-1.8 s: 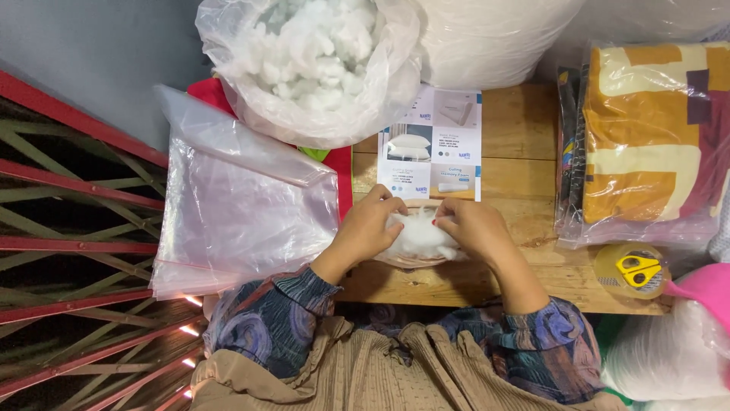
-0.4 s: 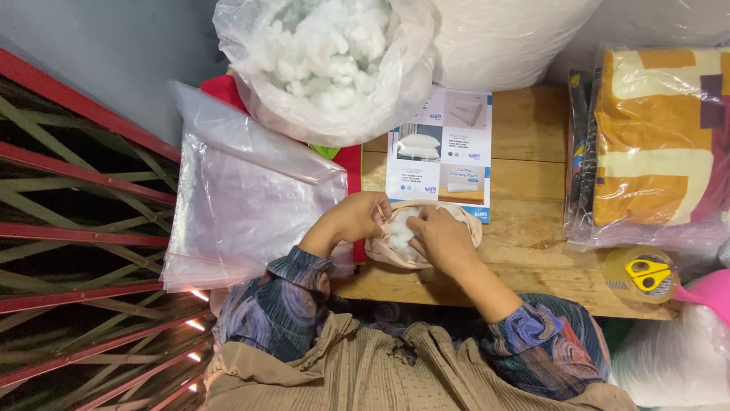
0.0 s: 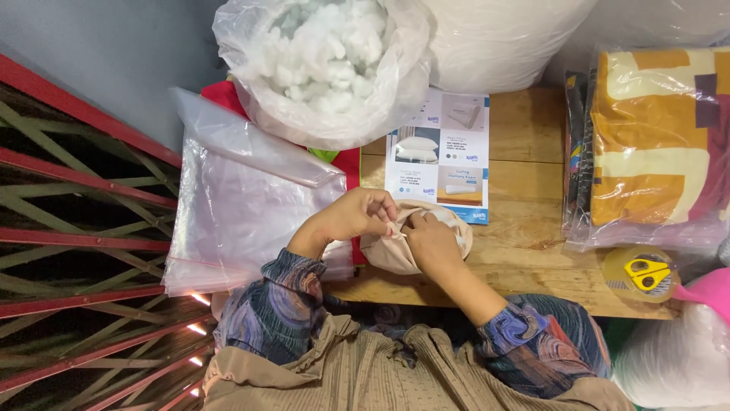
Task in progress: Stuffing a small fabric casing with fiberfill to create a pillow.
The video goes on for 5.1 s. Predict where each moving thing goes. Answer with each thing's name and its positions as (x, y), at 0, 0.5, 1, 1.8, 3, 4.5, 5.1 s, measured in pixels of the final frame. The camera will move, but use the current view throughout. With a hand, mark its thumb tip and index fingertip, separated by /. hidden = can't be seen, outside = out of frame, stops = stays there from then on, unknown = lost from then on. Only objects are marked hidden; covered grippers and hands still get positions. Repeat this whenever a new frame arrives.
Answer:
small beige fabric casing: (415, 240) (423, 239) (407, 238) (434, 238) (425, 235) (431, 244) (431, 244)
left hand: (387, 231)/(394, 220) (433, 233)/(431, 230) (405, 249)/(412, 237) (421, 249)/(430, 241) (435, 253)/(438, 235) (328, 92)/(310, 60) (313, 58)/(321, 40)
right hand: (413, 237)/(410, 237) (474, 221)/(473, 210) (455, 250)/(456, 241) (501, 219)/(496, 198) (453, 255)/(446, 218) (380, 125)/(380, 91) (347, 53)/(347, 42)

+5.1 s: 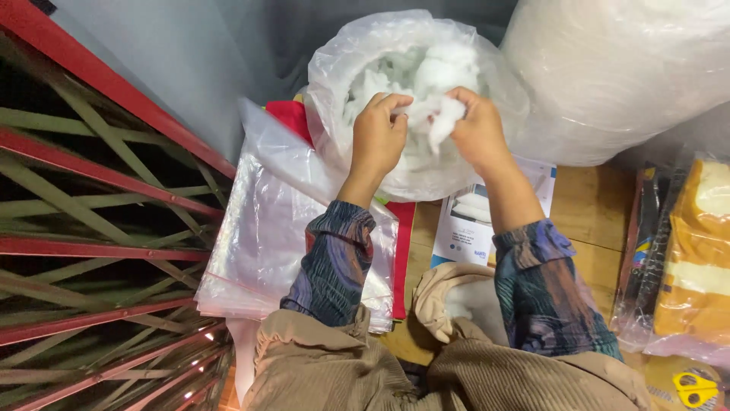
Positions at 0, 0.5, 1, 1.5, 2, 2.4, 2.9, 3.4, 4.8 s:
clump of white fiberfill: (436, 112) (503, 146) (489, 258) (499, 269) (507, 273) (491, 274) (493, 175) (446, 115) (490, 301)
left hand: (402, 118)/(413, 103) (461, 165)/(449, 133) (489, 251)/(484, 231) (507, 265)/(497, 248) (498, 266)/(491, 254) (478, 276)/(483, 257) (458, 178)/(447, 154) (442, 127)/(423, 85) (484, 304)/(486, 273)
right hand: (434, 118)/(436, 109) (522, 155)/(510, 155) (483, 295)/(479, 278) (535, 252)/(535, 230) (566, 245)/(562, 243) (493, 275)/(506, 234) (528, 167)/(531, 162) (456, 126)/(468, 108) (507, 303)/(506, 280)

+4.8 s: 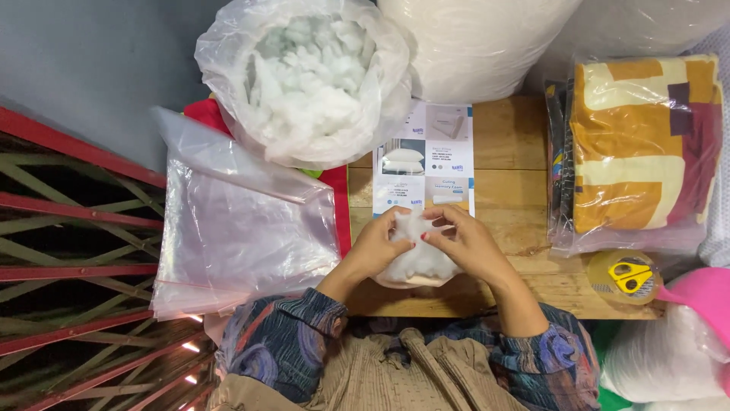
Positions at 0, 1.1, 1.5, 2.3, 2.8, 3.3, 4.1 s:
small beige fabric casing: (417, 269) (417, 269) (418, 258) (411, 245) (419, 244) stops
clump of white fiberfill: (415, 242) (432, 233) (425, 243) (429, 245) (432, 239) (423, 239) (418, 242)
left hand: (411, 246)/(411, 216) (389, 226)/(395, 210) (397, 238)/(416, 227) (430, 277)/(431, 248) (410, 250)/(409, 240) (474, 275)/(472, 280) (413, 243)/(415, 246)
right hand: (425, 239)/(423, 218) (488, 212)/(488, 200) (458, 231)/(444, 226) (437, 251)/(435, 244) (478, 266)/(484, 254) (477, 264)/(477, 245) (431, 255)/(433, 252)

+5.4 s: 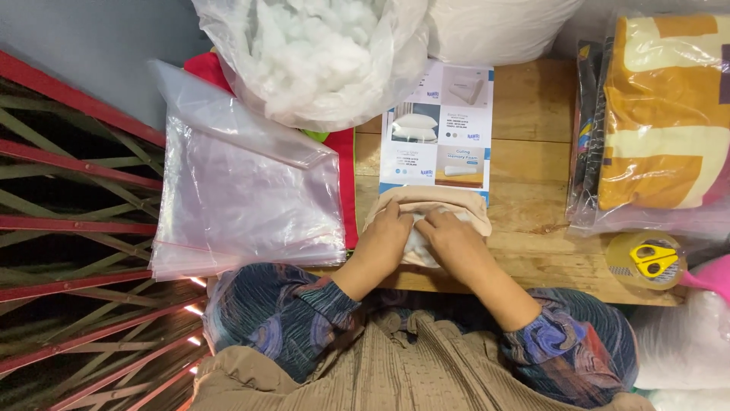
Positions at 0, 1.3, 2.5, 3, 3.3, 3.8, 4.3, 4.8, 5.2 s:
clump of white fiberfill: (420, 231) (426, 225) (438, 222) (433, 223) (422, 227) (416, 223) stops
left hand: (400, 234)/(404, 226) (395, 223)/(405, 206) (426, 239)/(424, 215) (425, 233)/(422, 222) (419, 236)/(418, 223) (419, 228)/(417, 208) (417, 235)/(416, 225) (411, 235)/(414, 218) (406, 231)/(409, 212)
right hand: (431, 241)/(422, 227) (439, 251)/(427, 204) (455, 244)/(449, 201) (446, 238)/(436, 208) (428, 239)/(421, 214) (427, 228)/(422, 217) (431, 230)/(428, 220) (431, 229)/(431, 223) (429, 236)/(425, 225)

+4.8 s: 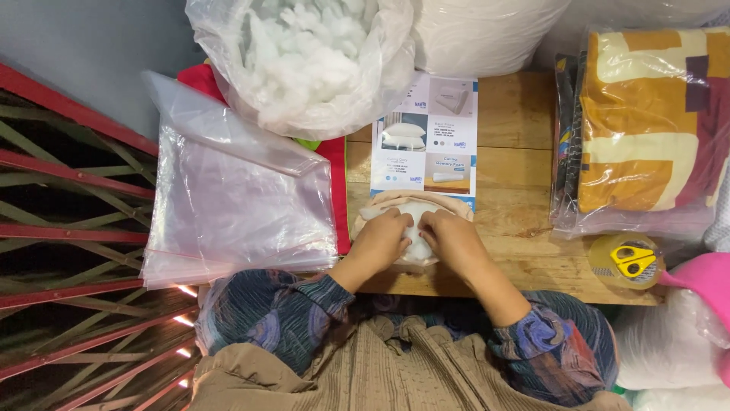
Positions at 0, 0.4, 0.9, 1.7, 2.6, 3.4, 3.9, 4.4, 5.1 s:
small beige fabric casing: (413, 226) (413, 229) (420, 229) (418, 226) (417, 228) (418, 228) (413, 229) (413, 229) (396, 226)
clump of white fiberfill: (414, 227) (413, 228) (423, 227) (416, 238) (420, 230) (423, 227) (419, 228) (418, 228) (397, 228)
left hand: (405, 241)/(408, 224) (401, 238)/(403, 219) (404, 241)/(407, 215) (401, 244)/(404, 238) (416, 250)/(414, 228) (408, 241)/(407, 221) (404, 233)/(406, 231) (403, 231)/(403, 230) (417, 218)/(418, 221)
right hand: (425, 235)/(425, 229) (423, 242)/(419, 231) (440, 235)/(444, 218) (426, 236)/(417, 232) (433, 246)/(421, 224) (446, 235)/(445, 220) (430, 235)/(430, 223) (431, 234)/(433, 236) (419, 236)/(425, 231)

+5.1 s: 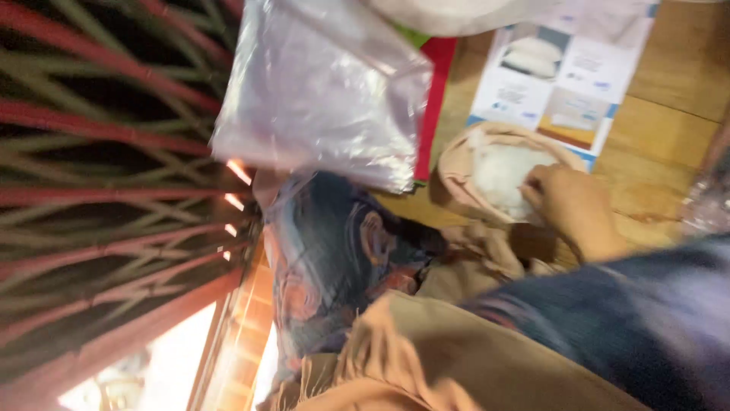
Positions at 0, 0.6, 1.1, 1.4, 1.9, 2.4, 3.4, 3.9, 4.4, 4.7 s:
small beige fabric casing: (504, 174) (529, 176) (526, 189) (527, 189) (551, 188) (526, 188) (536, 188) (530, 190) (528, 182) (527, 182)
clump of white fiberfill: (504, 176) (533, 199) (537, 193) (529, 198) (563, 197) (531, 192) (530, 192) (512, 189) (527, 181) (529, 177)
left hand: (545, 171)/(540, 175) (534, 170)/(540, 169) (505, 189)/(515, 177) (508, 200)/(523, 182) (540, 199)/(553, 175) (508, 211)/(522, 198) (505, 194)/(507, 185) (498, 174)/(495, 171) (500, 191)/(500, 183) (500, 177)/(499, 178)
right hand: (528, 193)/(535, 189) (555, 194)/(558, 191) (572, 203)/(576, 192) (536, 216)/(538, 189) (594, 219)/(599, 190) (552, 220)/(545, 202) (519, 219)/(543, 172) (533, 210)/(534, 185) (537, 206)/(545, 168) (533, 216)/(533, 184)

